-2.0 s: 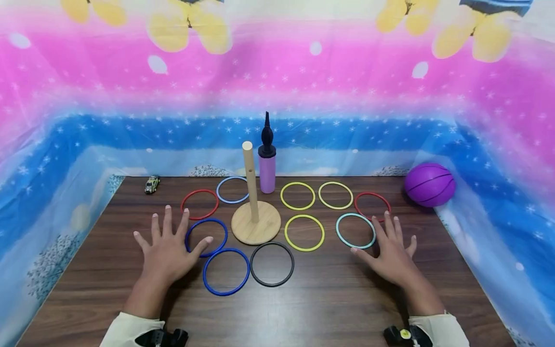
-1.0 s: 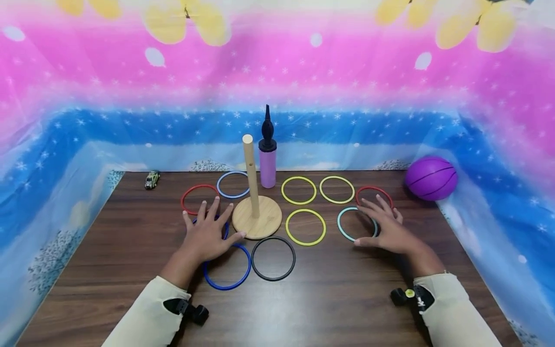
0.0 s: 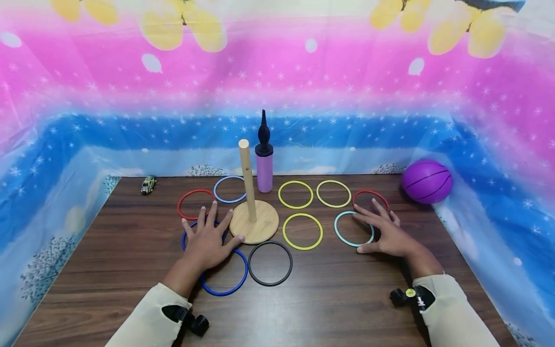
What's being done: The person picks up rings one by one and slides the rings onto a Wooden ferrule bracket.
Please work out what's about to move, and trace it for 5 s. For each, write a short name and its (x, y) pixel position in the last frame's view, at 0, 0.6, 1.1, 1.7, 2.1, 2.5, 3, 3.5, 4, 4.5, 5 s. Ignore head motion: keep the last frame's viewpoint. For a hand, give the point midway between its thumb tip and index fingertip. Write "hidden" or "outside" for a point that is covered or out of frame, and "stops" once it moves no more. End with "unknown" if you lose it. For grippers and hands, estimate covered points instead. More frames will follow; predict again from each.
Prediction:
mint green plastic ring: (355, 228) (355, 228) (355, 228) (353, 230) (352, 228) (346, 221) (336, 211) (325, 202) (307, 191) (283, 163) (252, 154)
right hand: (345, 229) (345, 232) (345, 233) (342, 231) (342, 229) (337, 222) (327, 211) (317, 204) (300, 193) (278, 167) (251, 158)

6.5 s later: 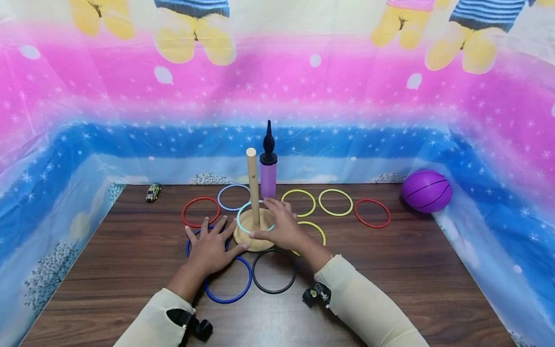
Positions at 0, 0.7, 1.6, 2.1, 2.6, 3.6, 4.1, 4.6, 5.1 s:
right hand: (253, 214) (252, 219) (258, 223) (257, 224) (264, 223) (266, 227) unknown

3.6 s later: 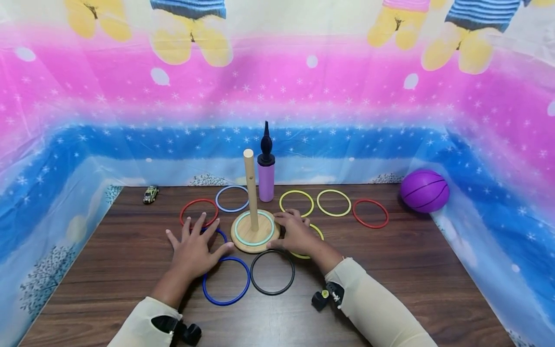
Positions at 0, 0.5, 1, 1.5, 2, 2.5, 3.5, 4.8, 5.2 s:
light blue plastic ring: (232, 199) (232, 199) (232, 199) (232, 199) (232, 199) (232, 199) (229, 196) (208, 160) (213, 147)
left hand: (224, 228) (220, 226) (221, 207) (219, 203) (222, 198) (230, 198) (225, 195) (205, 163) (208, 151)

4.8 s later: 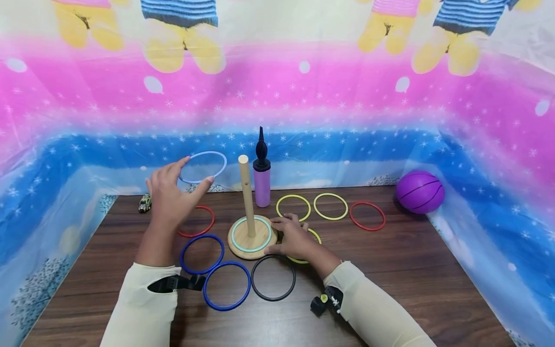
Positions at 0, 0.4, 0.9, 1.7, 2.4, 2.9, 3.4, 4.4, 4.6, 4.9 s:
light blue plastic ring: (203, 167) (207, 154) (227, 159) (244, 196) (250, 223) (251, 229) stops
left hand: (200, 169) (203, 157) (220, 164) (236, 197) (244, 222) (242, 226) (244, 228) (245, 230) (242, 228) (233, 224)

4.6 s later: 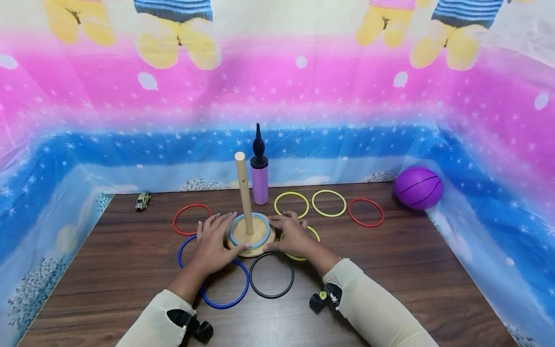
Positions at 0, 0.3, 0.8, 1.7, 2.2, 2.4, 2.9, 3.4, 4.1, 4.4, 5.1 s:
red plastic ring: (193, 220) (193, 220) (193, 220) (193, 220) (193, 220) (192, 220) (192, 219) (191, 213) (196, 191) (195, 176) (212, 154)
left hand: (240, 226) (231, 222) (209, 226) (190, 216) (195, 215) (195, 215) (195, 214) (193, 210) (199, 188) (198, 174) (214, 156)

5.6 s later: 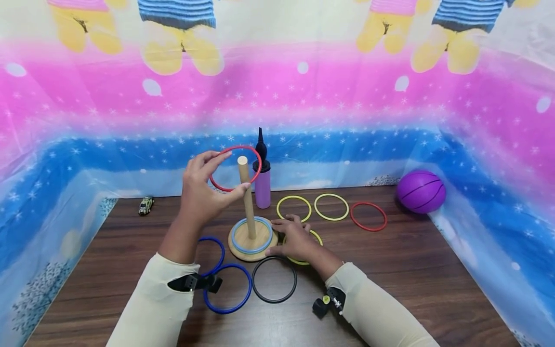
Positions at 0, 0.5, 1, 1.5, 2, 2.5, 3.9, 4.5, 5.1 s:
red plastic ring: (235, 169) (243, 193) (247, 211) (251, 228) (251, 232) stops
left hand: (237, 171) (244, 192) (244, 212) (247, 224) (247, 229) (248, 232) (236, 236) stops
right hand: (263, 235) (263, 234) (263, 234) (263, 234) (263, 234) (263, 234) (263, 234) (269, 230) (292, 220)

